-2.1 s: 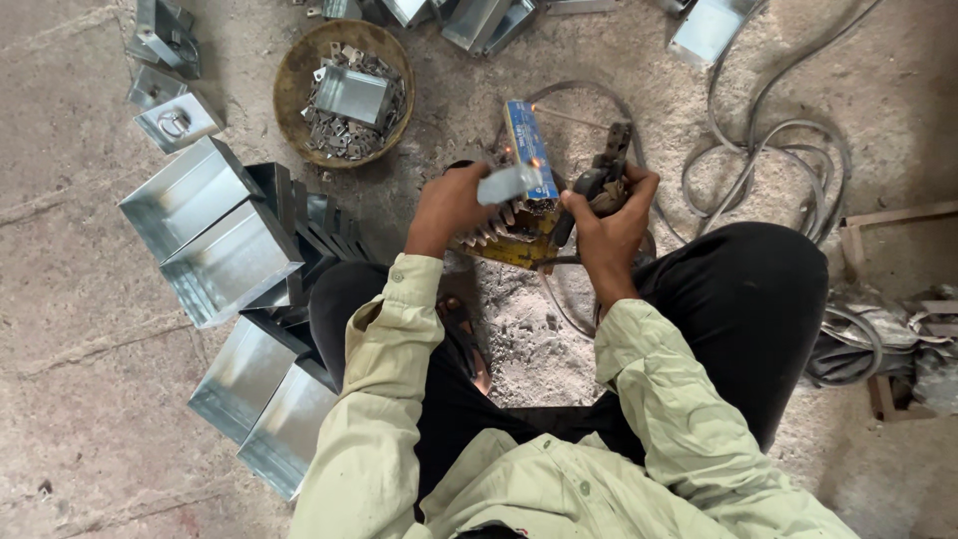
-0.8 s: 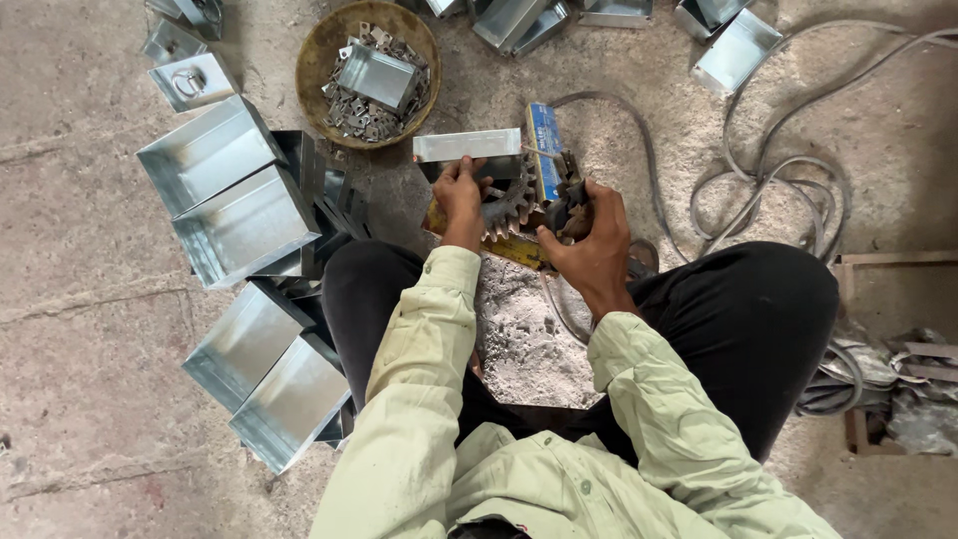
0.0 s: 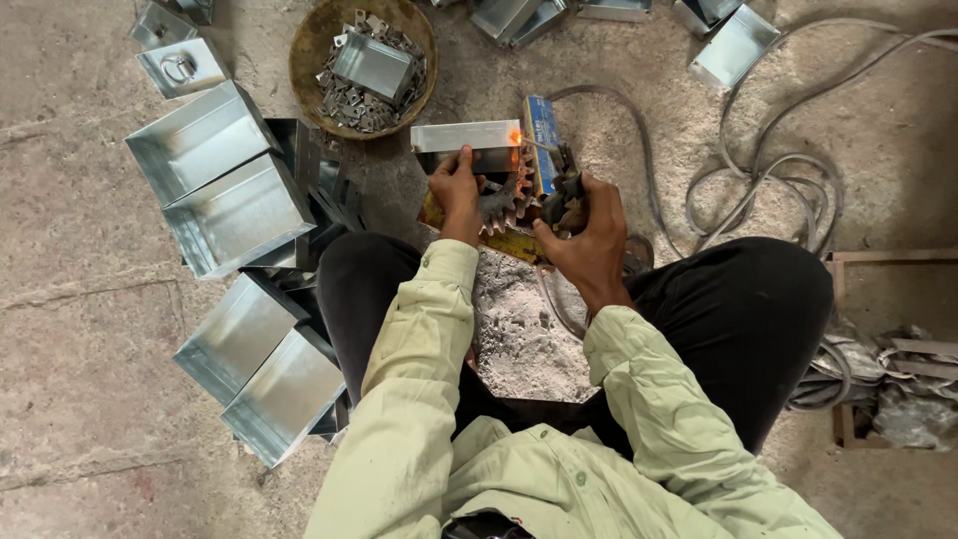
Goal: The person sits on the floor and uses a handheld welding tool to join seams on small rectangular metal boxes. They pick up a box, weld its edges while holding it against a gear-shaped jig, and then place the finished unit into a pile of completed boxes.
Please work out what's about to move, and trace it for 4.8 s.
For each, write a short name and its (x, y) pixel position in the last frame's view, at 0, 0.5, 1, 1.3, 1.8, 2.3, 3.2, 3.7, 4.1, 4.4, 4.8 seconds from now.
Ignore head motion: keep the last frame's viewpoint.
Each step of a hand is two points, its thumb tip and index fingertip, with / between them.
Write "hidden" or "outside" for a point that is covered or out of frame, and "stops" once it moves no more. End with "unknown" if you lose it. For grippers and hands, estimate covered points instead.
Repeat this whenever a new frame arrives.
handheld welding electrode holder: (564, 195) (569, 190) (583, 180) (589, 182) (593, 181) (584, 183) (588, 183) (591, 178) (606, 172) (599, 177) (596, 179)
rectangular sheet-metal box: (465, 142) (460, 141) (466, 138) (463, 142) (465, 165) (494, 157) (489, 158) (489, 158) (489, 158) (489, 158) (485, 140)
left hand: (466, 147)/(472, 150) (466, 152)/(469, 156) (468, 145)/(467, 146) (466, 144)/(464, 141) (477, 153)/(482, 139) (470, 136)/(474, 109) (423, 116)/(428, 101) (427, 111)/(429, 100) (407, 100)/(401, 73) (455, 103)/(428, 68) (488, 153)/(471, 132)
right hand: (539, 221)/(579, 178) (543, 218)/(582, 175) (549, 210)/(598, 169) (554, 209)/(604, 172) (557, 205)/(608, 174) (553, 207)/(601, 169) (556, 205)/(600, 173) (557, 203)/(600, 169) (566, 198)/(612, 167) (562, 200)/(611, 171) (559, 202)/(610, 174)

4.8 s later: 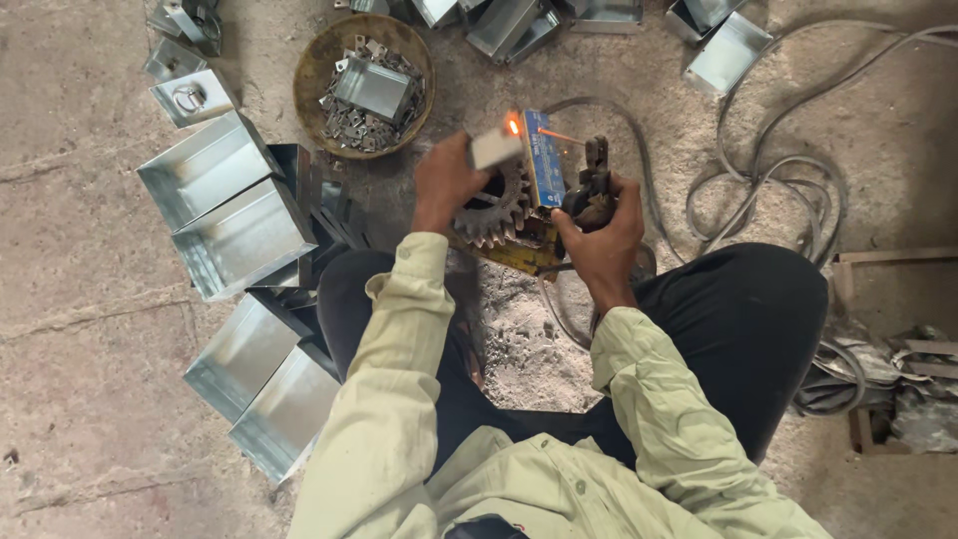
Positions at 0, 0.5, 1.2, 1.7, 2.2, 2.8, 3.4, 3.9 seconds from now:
handheld welding electrode holder: (591, 187) (575, 197) (573, 195) (580, 187) (580, 185) (580, 184) (593, 178) (582, 183)
left hand: (486, 165)/(469, 145) (461, 148)/(462, 153) stops
right hand: (556, 211)/(605, 182) (545, 219)/(589, 182) (542, 218)/(585, 176) (549, 213)/(589, 173) stops

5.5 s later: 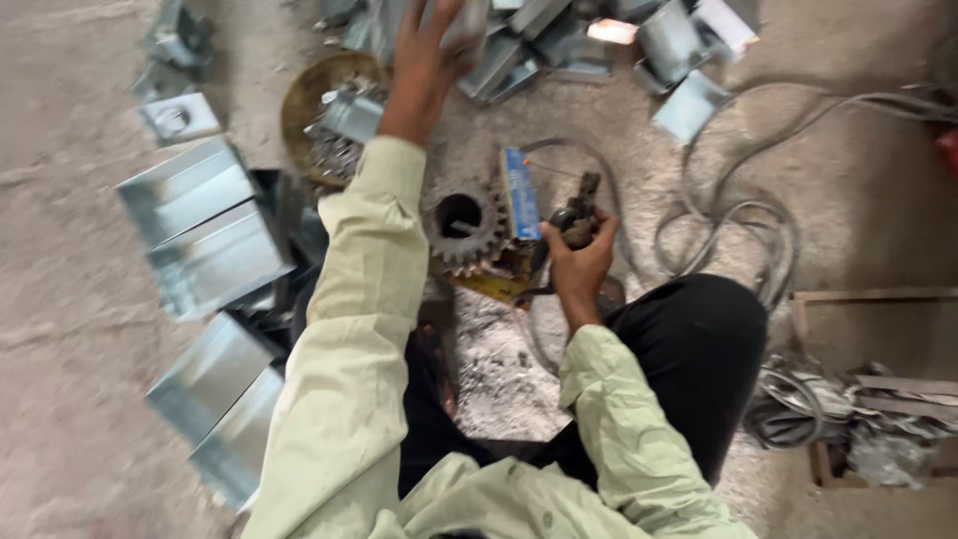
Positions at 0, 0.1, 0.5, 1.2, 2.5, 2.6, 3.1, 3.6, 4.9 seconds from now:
handheld welding electrode holder: (578, 214) (578, 209) (572, 220) (573, 255) (558, 239) (561, 240) (567, 240) stops
rectangular sheet-metal box: (239, 437) (239, 437) (239, 437) (278, 407) (478, 214) (479, 211) (467, 205) hidden (478, 214)
left hand: (441, 18)/outside outside (309, 332)/(289, 295) (289, 444)/(286, 425) (481, 228)/(482, 193) (476, 227)/(477, 191) (460, 216)/(466, 179) (452, 175)/(449, 129) (410, 157)/(397, 115)
right hand: (546, 222)/(591, 208) (549, 225)/(587, 211) (558, 224)/(585, 215) (588, 219)/(572, 237) (529, 261)/(574, 223) (532, 261)/(578, 226) (536, 257)/(583, 229) (541, 251)/(574, 226) (535, 253)/(571, 226)

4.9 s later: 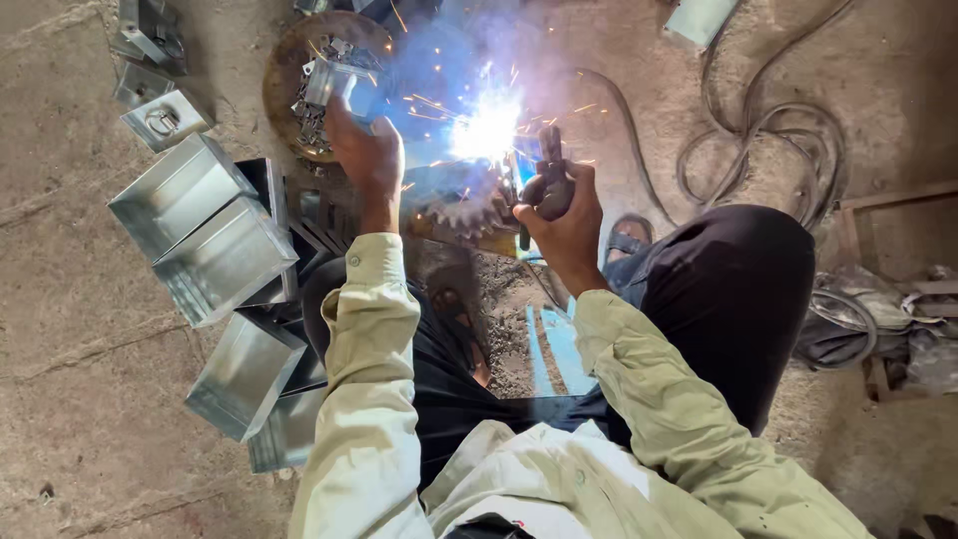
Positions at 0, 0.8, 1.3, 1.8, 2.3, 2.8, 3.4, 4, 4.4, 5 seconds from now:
rectangular sheet-metal box: (449, 174) (448, 162) (437, 146) (438, 141) (439, 140) (441, 136) (442, 147) (443, 157) (434, 162) (450, 172)
left hand: (371, 122)/(346, 77) (460, 176)/(442, 129) (435, 151)/(426, 148) (434, 145)/(437, 152) (437, 141)/(440, 146) (436, 140)/(444, 148) (438, 138)/(440, 141) (446, 142)/(449, 143) (444, 155)/(449, 139) (431, 130)/(427, 106)
right hand: (519, 206)/(553, 170) (528, 199)/(575, 167) (521, 204)/(567, 166) (516, 212)/(558, 170) (520, 207)/(556, 172) (515, 208)/(556, 169) (526, 200)/(558, 164) (526, 198)/(574, 163) (527, 198)/(576, 164) (516, 203)/(557, 160)

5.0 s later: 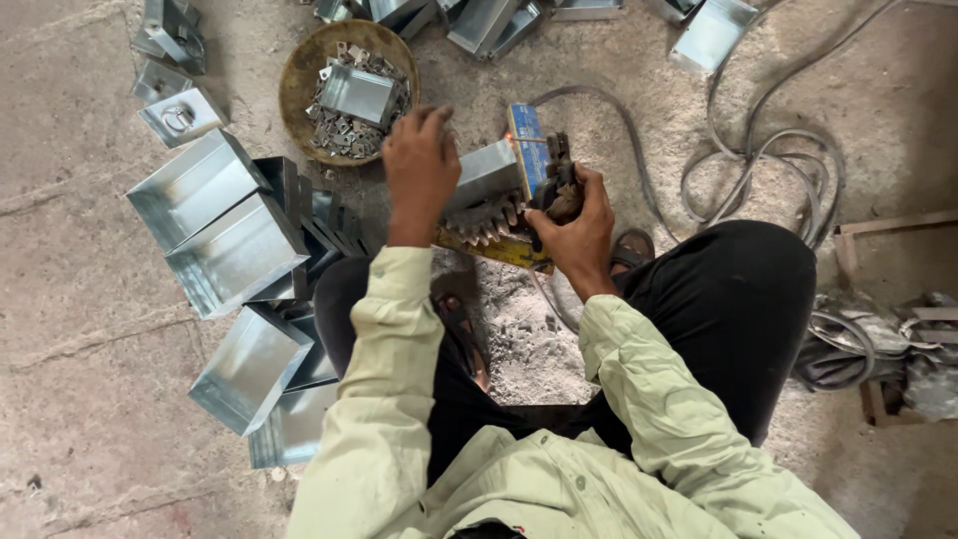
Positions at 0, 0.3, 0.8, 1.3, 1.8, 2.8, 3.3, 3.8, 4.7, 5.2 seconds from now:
rectangular sheet-metal box: (474, 175) (474, 175) (474, 175) (474, 175) (474, 175) (466, 136) (431, 152) (448, 149) stops
left hand: (448, 135)/(446, 112) (382, 139)/(376, 123) (375, 136)/(367, 122) (378, 136)/(371, 125) (376, 135)/(371, 122) (479, 156)/(454, 146) (435, 153)/(422, 151) (451, 152)/(452, 157) (455, 150)/(455, 159) (456, 146)/(453, 153)

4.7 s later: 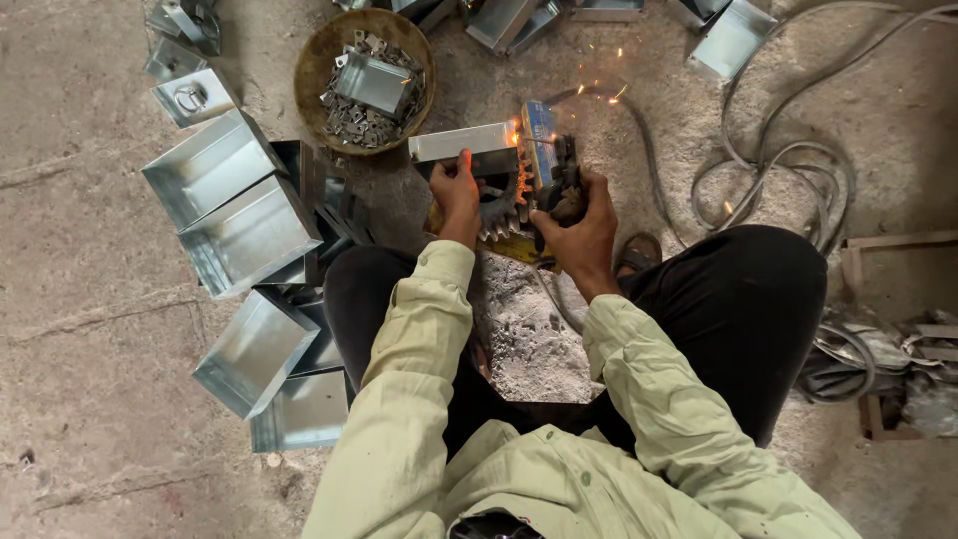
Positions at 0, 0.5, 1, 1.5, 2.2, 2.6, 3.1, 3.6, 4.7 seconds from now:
handheld welding electrode holder: (564, 186) (565, 180) (567, 177) (579, 177) (596, 186) (586, 194) (601, 218) (623, 189) (582, 205)
rectangular sheet-metal box: (256, 352) (256, 352) (256, 352) (256, 352) (256, 352) (256, 352) (262, 366) (473, 192) (499, 187)
left hand: (465, 150)/(465, 159) (467, 145)/(463, 152) (470, 145)/(464, 152) (464, 152)/(465, 153) outside (342, 318)/(316, 288) (257, 412)/(253, 396) (460, 235)/(448, 181) (453, 126)/(442, 105)
right hand: (534, 210)/(574, 174) (534, 207)/(567, 168) (540, 209)/(570, 172) (546, 201)/(594, 167) (563, 207)/(624, 174) (560, 211)/(610, 176) (611, 194)/(605, 196) (590, 203)/(619, 186) (551, 231)/(597, 179)

